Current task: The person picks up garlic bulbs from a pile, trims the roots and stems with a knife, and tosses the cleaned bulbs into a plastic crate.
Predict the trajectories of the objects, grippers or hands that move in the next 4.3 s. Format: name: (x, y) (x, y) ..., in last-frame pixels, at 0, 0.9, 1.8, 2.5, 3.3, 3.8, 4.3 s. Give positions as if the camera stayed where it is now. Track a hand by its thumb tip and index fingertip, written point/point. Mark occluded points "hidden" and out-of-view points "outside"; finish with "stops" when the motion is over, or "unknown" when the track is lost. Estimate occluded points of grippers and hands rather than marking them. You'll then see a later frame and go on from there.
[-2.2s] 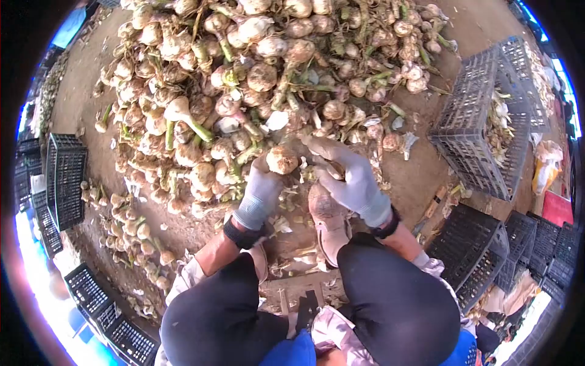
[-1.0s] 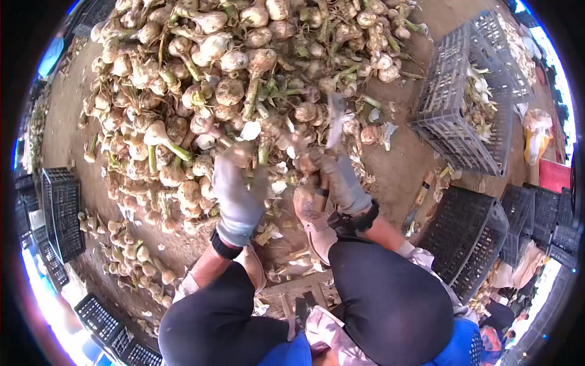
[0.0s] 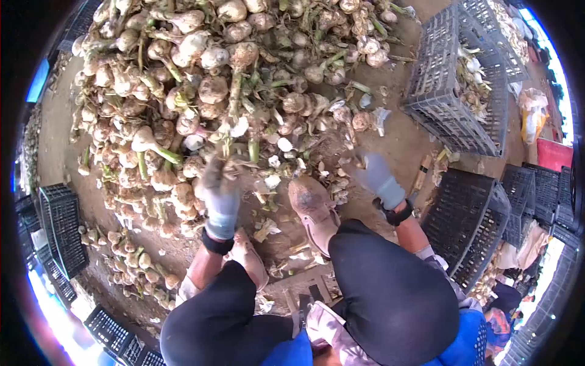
curved knife with wooden handle: (354, 146) (348, 117) (245, 178) (305, 123) (303, 148) (335, 80) (279, 173)
pinkish garlic bulb: (362, 122) (355, 117) (255, 158) (270, 172) (243, 160) hidden hidden
garlic bulb with green stem: (314, 74) (314, 74) (314, 74) (314, 74) (314, 74) (314, 74) (246, 149)
left hand: (235, 164)/(238, 148) (108, 233)/(103, 219) (256, 177)/(262, 165) (268, 177)/(269, 156) (252, 161)/(245, 146) (126, 210)/(127, 195) (251, 167)/(245, 148)
right hand: (342, 169)/(342, 158) (348, 126)/(360, 108) (282, 177)/(276, 158) (305, 157)/(312, 155) (321, 159)/(325, 150) (345, 96)/(353, 88) (281, 182)/(282, 169)

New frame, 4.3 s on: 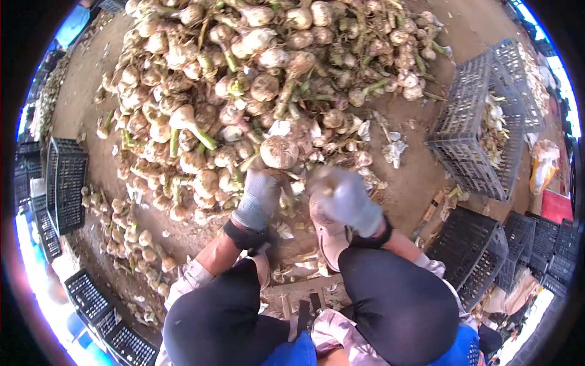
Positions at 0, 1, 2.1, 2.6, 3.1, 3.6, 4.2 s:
curved knife with wooden handle: (315, 181) (330, 145) (378, 77) (299, 189) (278, 180) (366, 136) (317, 165)
garlic bulb with green stem: (279, 152) (307, 178) hidden hidden hidden hidden hidden
garlic bulb: hidden hidden (358, 95) (264, 155) (291, 166) (294, 174) (294, 170)
left hand: (291, 169)/(289, 151) (304, 179)/(314, 163) (114, 199)/(108, 187) (289, 176)/(289, 162) (293, 183)/(297, 166) (304, 188)/(303, 166) (294, 166)/(298, 156)
right hand: (315, 189)/(319, 178) (325, 168)/(314, 174) (355, 93)/(352, 85) (312, 201)/(310, 182) (316, 182)/(316, 168) (371, 154)/(377, 157) (313, 176)/(312, 173)

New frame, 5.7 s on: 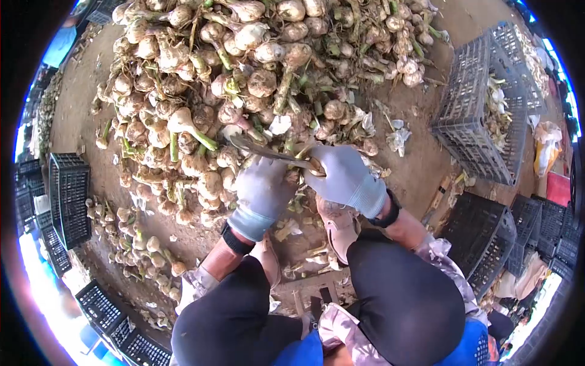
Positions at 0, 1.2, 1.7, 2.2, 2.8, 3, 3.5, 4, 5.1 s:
curved knife with wooden handle: (276, 155) (291, 137) (279, 179) (349, 133) (320, 132) (336, 157) (368, 165) (363, 90) (343, 139)
garlic bulb: hidden (288, 158) (291, 162) (298, 185) (302, 161) (289, 168) (257, 171) hidden hidden
round garlic bulb: (335, 110) (335, 110) (335, 110) (335, 110) (335, 110) (335, 110) (335, 110) (342, 117) (296, 182)
left hand: (287, 179)/(288, 165) (291, 180)/(299, 174) (293, 183)/(295, 174) (302, 185)/(303, 169) (298, 164)/(299, 147) (292, 160)/(294, 151) (263, 156)/(259, 146) (238, 173)/(226, 146) (298, 181)/(303, 167)
right hand: (306, 173)/(305, 153) (314, 171)/(304, 143) (317, 183)/(310, 153) (363, 152)/(360, 138) (318, 157)/(311, 163) (327, 171)/(331, 163) (362, 176)/(362, 167) (337, 124)/(338, 116) (359, 154)/(360, 147)

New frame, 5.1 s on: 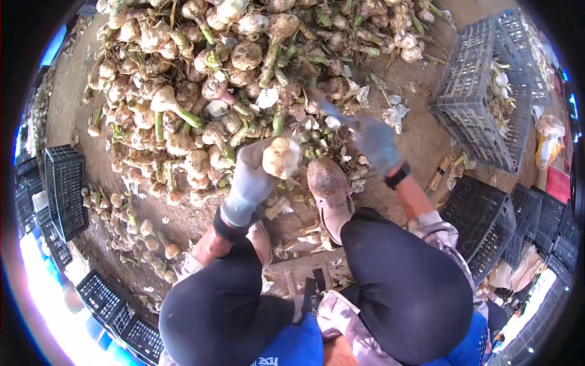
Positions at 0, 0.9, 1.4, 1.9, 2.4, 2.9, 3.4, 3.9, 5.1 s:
curved knife with wooden handle: (335, 113) (294, 127) (332, 56) (273, 146) (275, 159) (365, 139) (312, 118) (369, 127) (505, 116)
round garlic bulb: (282, 157) (297, 147) hidden hidden hidden hidden hidden hidden hidden
garlic bulb: (335, 88) (335, 88) (329, 82) (295, 116) (288, 141) (295, 156) (291, 139) (261, 120) hidden
left hand: (284, 156)/(289, 141) (295, 137)/(290, 133) (113, 202)/(103, 202) (288, 151)/(300, 135) (280, 162)/(292, 153) (307, 158)/(303, 133) (288, 130)/(297, 121) (270, 119)/(272, 109) (272, 150)/(281, 142)
right hand: (352, 129)/(353, 121) (330, 144)/(329, 128) (334, 71)/(342, 64) (312, 138)/(294, 120) (314, 158)/(311, 138) (359, 128)/(362, 121) (307, 148)/(307, 141) (365, 130)/(369, 122) (480, 118)/(478, 101)

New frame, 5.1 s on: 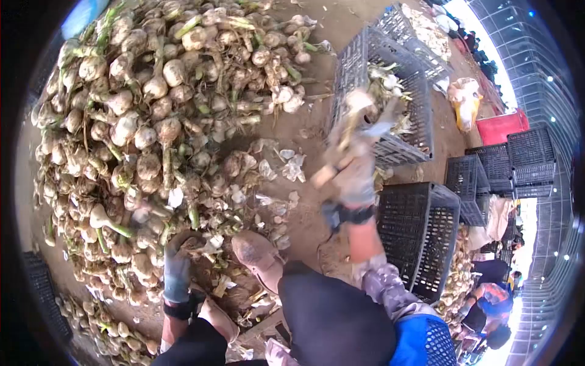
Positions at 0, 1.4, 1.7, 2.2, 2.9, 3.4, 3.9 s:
curved knife with wooden handle: (379, 126) (244, 196) (227, 214) (190, 220) (199, 242) (196, 250) (221, 208)
large garlic bulb: hidden hidden (219, 183) (192, 231) (203, 233) (204, 230) (206, 252)
left hand: (190, 243)/(196, 232) (202, 242)/(203, 233) (201, 237)/(202, 231) (193, 242)/(188, 217) (202, 250)/(201, 236) (204, 241)/(197, 220) (197, 248)/(200, 235)
right hand: (352, 144)/(348, 128) (249, 204)/(244, 190) (245, 210)/(239, 191) (204, 239)/(211, 221) (225, 230)/(218, 217) (229, 240)/(227, 230) (239, 214)/(241, 209)

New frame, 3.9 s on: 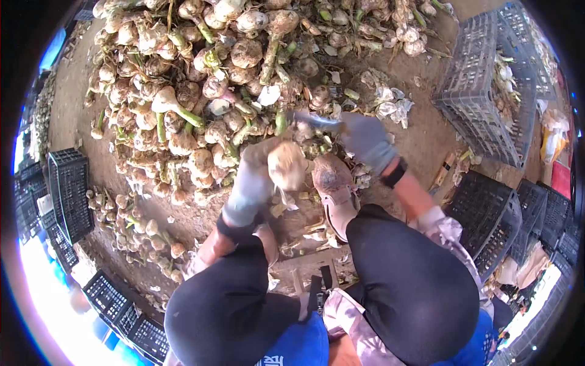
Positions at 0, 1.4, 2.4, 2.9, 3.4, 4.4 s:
curved knife with wooden handle: (320, 122) (355, 121) (362, 117) (270, 7) (258, 67) (267, 152)
large garlic bulb: (286, 165) (283, 151) (191, 163) hidden hidden hidden
garlic bulb with long thick stem: (282, 23) (282, 23) (282, 23) (278, 28) (237, 110) (273, 135)
left hand: (285, 156)/(293, 142) (288, 149)/(292, 136) (193, 156)/(185, 148) (190, 168)/(203, 158) (246, 131)/(248, 101) (266, 157)/(278, 149)
right hand: (338, 134)/(342, 130) (357, 144)/(358, 135) (351, 130)/(356, 115) (277, 30)/(295, 8) (239, 122)/(246, 82) (310, 148)/(307, 130)

